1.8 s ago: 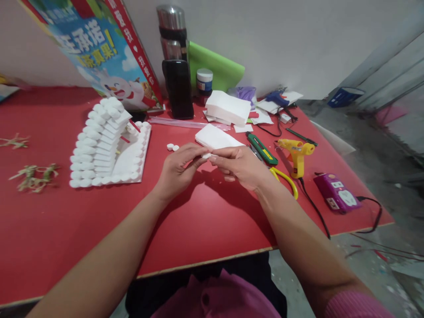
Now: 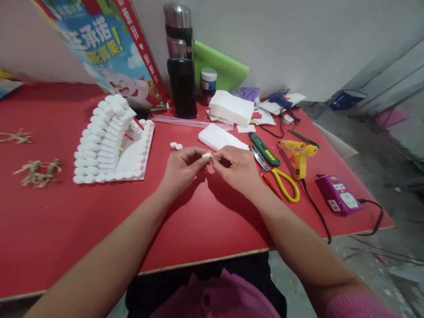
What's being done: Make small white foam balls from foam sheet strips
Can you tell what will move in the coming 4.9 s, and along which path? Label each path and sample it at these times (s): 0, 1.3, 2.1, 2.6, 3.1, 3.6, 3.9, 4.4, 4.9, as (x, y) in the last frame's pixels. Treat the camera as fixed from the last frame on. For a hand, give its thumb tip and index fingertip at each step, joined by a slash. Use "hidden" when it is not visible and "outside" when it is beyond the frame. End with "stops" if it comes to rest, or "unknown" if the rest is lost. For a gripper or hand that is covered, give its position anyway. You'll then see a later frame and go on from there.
small white foam piece: (207, 155) (210, 154) (201, 150) (198, 143) (200, 147) (200, 146) (200, 149) (201, 147) (198, 146)
yellow hot glue gun: (299, 154) (299, 154) (330, 141) (242, 149) (238, 154) stops
left hand: (213, 158)/(211, 157) (210, 156)/(206, 160) (204, 152)/(198, 156) (201, 147)/(196, 148) (204, 150)/(199, 151) (203, 151)/(199, 150) (206, 152)/(200, 150) (206, 152)/(200, 150) (202, 149)/(198, 149)

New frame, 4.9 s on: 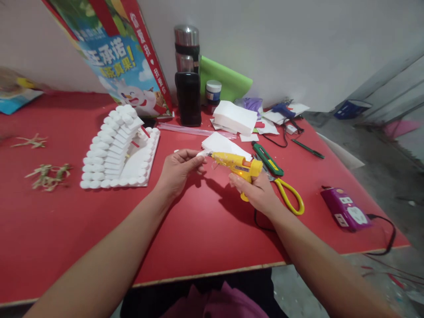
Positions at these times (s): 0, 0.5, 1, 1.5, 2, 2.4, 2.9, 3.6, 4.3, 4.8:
small white foam piece: (202, 155) (204, 155) (204, 156) (205, 154) (204, 155) (205, 155) (210, 158) (212, 166) stops
yellow hot glue gun: (241, 165) (242, 164) (239, 167) (241, 167) (243, 167) (248, 162) (309, 163) (307, 167) stops
left hand: (206, 158)/(202, 158) (208, 159)/(203, 158) (208, 159)/(204, 160) (208, 158)/(203, 159) (207, 157)/(203, 159) (208, 157)/(204, 159) (210, 160)/(207, 165) (218, 173)/(208, 168) (217, 168)/(209, 165) (218, 166)/(209, 167)

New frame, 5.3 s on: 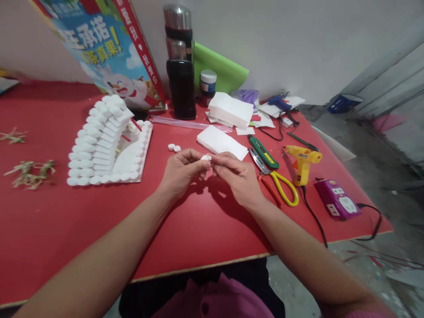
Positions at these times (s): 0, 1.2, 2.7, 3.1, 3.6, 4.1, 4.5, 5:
small white foam piece: (206, 158) (206, 163) (207, 166) stops
left hand: (213, 161)/(203, 163) (215, 169)/(200, 168) (217, 170)/(201, 171) stops
right hand: (216, 167)/(206, 159) (219, 170)/(204, 163) (214, 178)/(205, 168) stops

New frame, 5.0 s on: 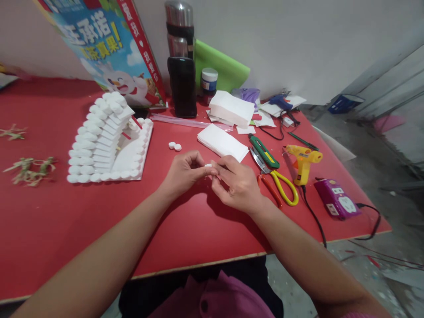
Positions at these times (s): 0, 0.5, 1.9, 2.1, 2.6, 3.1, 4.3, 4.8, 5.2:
small white foam piece: (208, 165) (208, 165) (212, 164) (212, 166) (213, 165) (206, 155) (210, 157) (214, 161) (216, 162)
scissors with red and yellow handles: (270, 175) (270, 175) (270, 175) (270, 175) (270, 175) hidden (279, 173) (231, 177) (231, 176)
left hand: (218, 170)/(201, 170) (219, 172)/(200, 170) (219, 167)/(213, 166) (218, 169)/(211, 169) (214, 169)/(216, 167) (213, 157)/(207, 155) (211, 157)/(212, 158) (214, 166)/(210, 160) (218, 169)/(211, 163)
right hand: (214, 176)/(206, 169) (216, 176)/(207, 165) (223, 156)/(218, 157) (225, 150)/(224, 163) (212, 165)/(216, 165) (237, 163)/(239, 155) (274, 188)/(275, 167) (220, 189)/(229, 170) (220, 189)/(227, 171)

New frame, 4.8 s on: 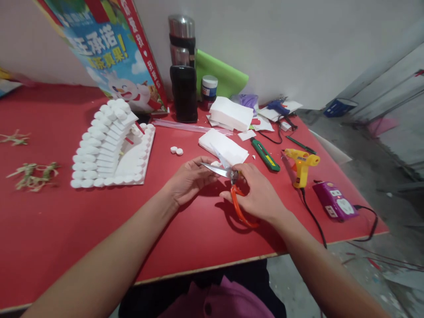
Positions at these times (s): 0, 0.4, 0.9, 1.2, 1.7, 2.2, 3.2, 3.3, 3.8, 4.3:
scissors with red and yellow handles: (234, 180) (233, 180) (234, 181) (242, 181) (240, 183) (239, 184) (237, 183) (237, 183) (237, 183) (250, 181)
left hand: (216, 170)/(213, 164) (220, 173)/(214, 167) (221, 170)/(215, 168) (221, 171)/(218, 169) (216, 173)/(219, 168) (218, 175)/(219, 170) (213, 175)/(212, 173) stops
right hand: (222, 192)/(231, 174) (222, 193)/(229, 174) (224, 190)/(228, 177) (233, 186)/(237, 180) (228, 200)/(234, 176) (228, 199)/(234, 177) (227, 195)/(234, 176) (228, 195)/(234, 176) (229, 194)/(234, 175) (237, 185)/(243, 178)

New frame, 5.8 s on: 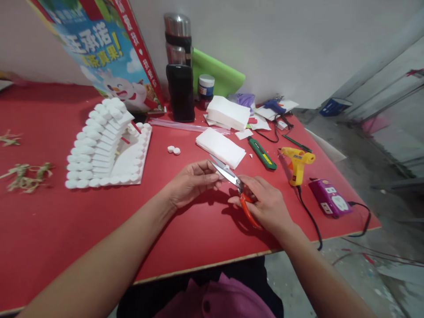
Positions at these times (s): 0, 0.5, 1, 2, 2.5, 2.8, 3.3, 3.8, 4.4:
small white foam piece: (223, 171) (222, 175) (219, 171) (216, 165) (216, 167) (213, 163) (214, 162) (215, 164) (217, 165)
scissors with red and yellow handles: (240, 186) (264, 177) (267, 172) (267, 172) (267, 172) (267, 172) (264, 174) (268, 176) (240, 186)
left hand: (222, 178)/(221, 173) (226, 181)/(218, 172) (225, 175)/(220, 170) (221, 170)/(218, 165) (221, 168)/(218, 164) (214, 165)/(213, 164) (216, 167)/(213, 165) (220, 167)/(213, 166) (220, 170)/(213, 166)
right hand: (232, 197)/(236, 181) (259, 180)/(267, 169) (246, 172)/(243, 166) (223, 169)/(221, 174) (224, 168)/(225, 174) (266, 180)/(269, 170) (265, 186)/(269, 170) (264, 191)/(263, 171) (228, 204)/(239, 181)

